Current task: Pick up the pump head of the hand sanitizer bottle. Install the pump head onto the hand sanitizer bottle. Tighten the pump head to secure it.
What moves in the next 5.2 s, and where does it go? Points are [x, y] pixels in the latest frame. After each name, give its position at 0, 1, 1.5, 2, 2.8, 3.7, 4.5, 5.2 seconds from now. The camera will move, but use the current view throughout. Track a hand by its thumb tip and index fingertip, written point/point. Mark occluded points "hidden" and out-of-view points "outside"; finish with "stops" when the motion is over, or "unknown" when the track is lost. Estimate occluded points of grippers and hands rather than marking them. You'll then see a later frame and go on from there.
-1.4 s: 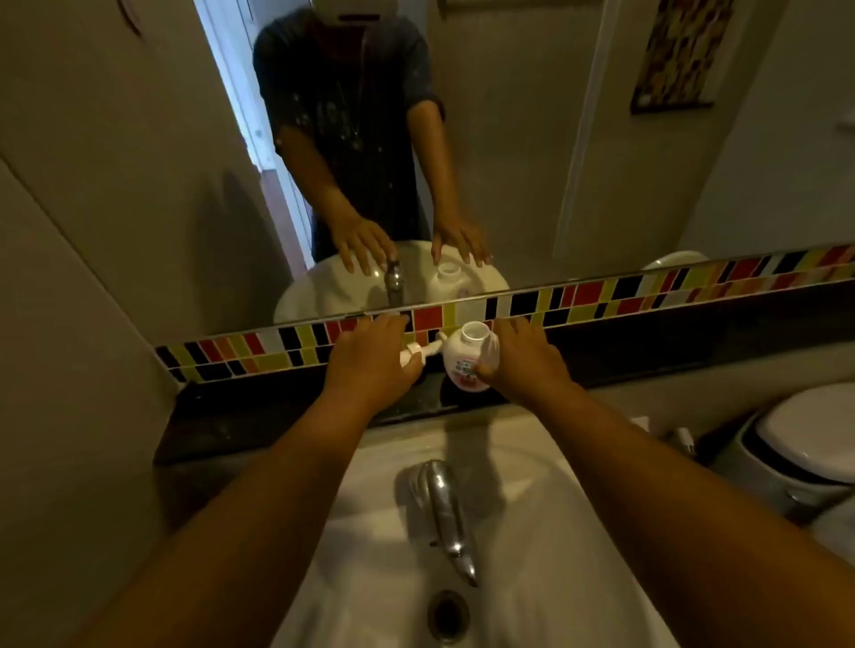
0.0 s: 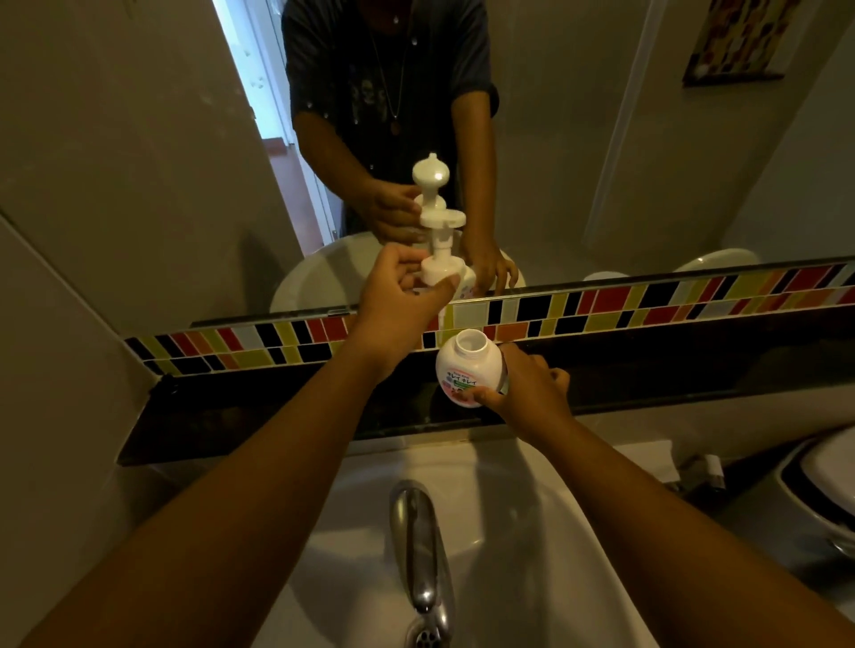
white pump head: [444, 261] [471, 328] [465, 330] stops
left hand: [453, 276]/[429, 252] [478, 358]/[458, 325] [471, 386]/[459, 331] [465, 384]/[455, 337] stops
right hand: [466, 386]/[490, 351] [467, 385]/[493, 348] [464, 395]/[474, 341] [452, 357]/[472, 327] [447, 353]/[471, 315] [455, 367]/[481, 340] [454, 351]/[461, 319] [454, 366]/[462, 331]

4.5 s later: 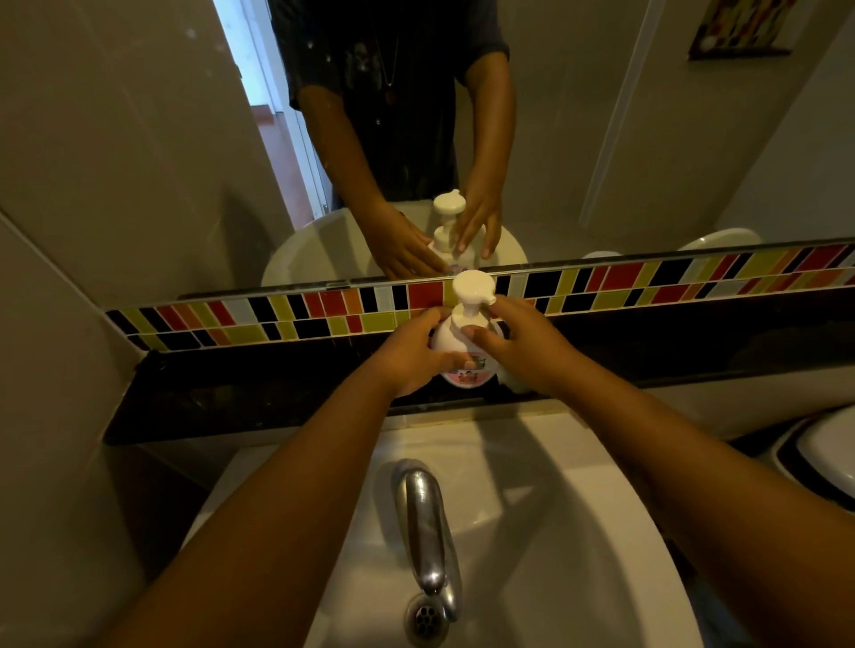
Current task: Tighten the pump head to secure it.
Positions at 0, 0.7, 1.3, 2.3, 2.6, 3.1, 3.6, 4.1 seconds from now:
right hand: [463, 327]/[469, 294] [463, 343]/[471, 307] [468, 332]/[472, 298] [456, 327]/[475, 299] [457, 329]/[463, 304] [456, 327]/[464, 305] [457, 327]/[470, 305] [457, 341]/[495, 269]

